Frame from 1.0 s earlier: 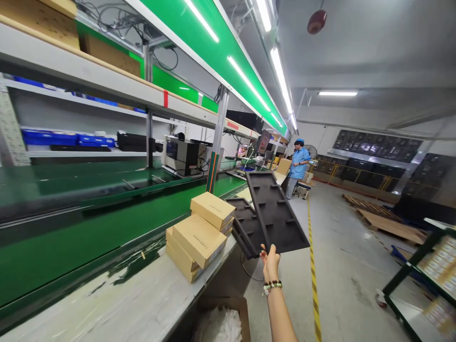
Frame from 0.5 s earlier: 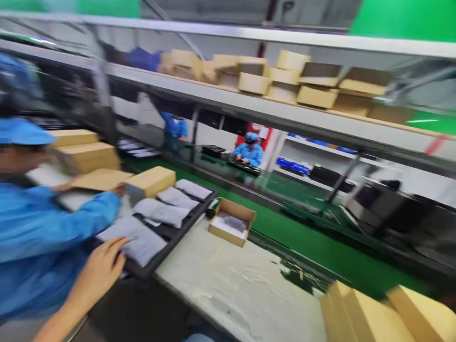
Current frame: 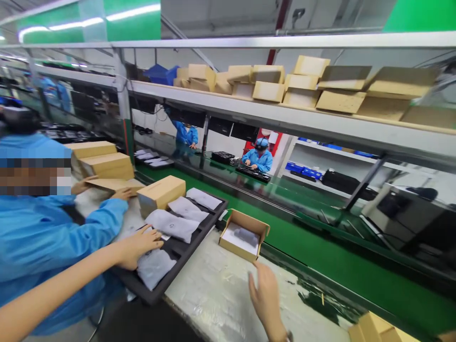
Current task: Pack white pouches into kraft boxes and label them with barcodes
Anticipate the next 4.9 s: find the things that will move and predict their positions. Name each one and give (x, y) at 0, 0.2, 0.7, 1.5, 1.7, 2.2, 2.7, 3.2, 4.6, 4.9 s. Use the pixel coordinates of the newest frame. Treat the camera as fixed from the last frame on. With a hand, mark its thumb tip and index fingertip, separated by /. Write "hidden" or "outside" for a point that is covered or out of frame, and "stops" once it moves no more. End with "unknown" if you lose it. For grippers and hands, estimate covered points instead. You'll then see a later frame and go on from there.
white pouch: (148, 262) (164, 228) (270, 281) (283, 297) (282, 287) (287, 286) (288, 277) (281, 284) (285, 260) (285, 260)
kraft box with hinged lid: (242, 237) (242, 237) (242, 237) (242, 237) (242, 237) (242, 237) (242, 237) (242, 237) (242, 237) (273, 274)
right hand: (250, 266)/(252, 258) (247, 252)/(243, 248) (268, 320)/(268, 297) (281, 327)/(283, 310) (284, 307)/(278, 305) (288, 312)/(307, 295) (292, 305)/(291, 316) (282, 314)/(279, 299) (310, 275)/(321, 266) (306, 289)/(306, 266)

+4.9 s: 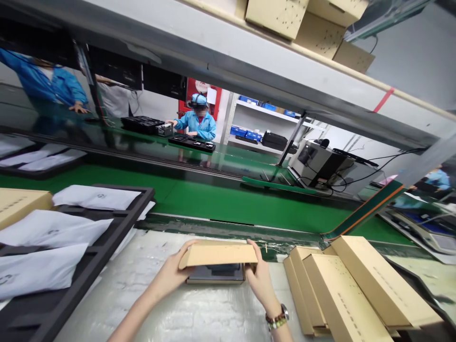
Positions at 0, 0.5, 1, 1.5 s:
left hand: (190, 266)/(198, 243) (191, 278)/(199, 251) (192, 245)/(202, 237) (190, 283)/(199, 251)
right hand: (250, 268)/(249, 245) (244, 283)/(241, 259) (247, 250)/(247, 246) (247, 285)/(246, 265)

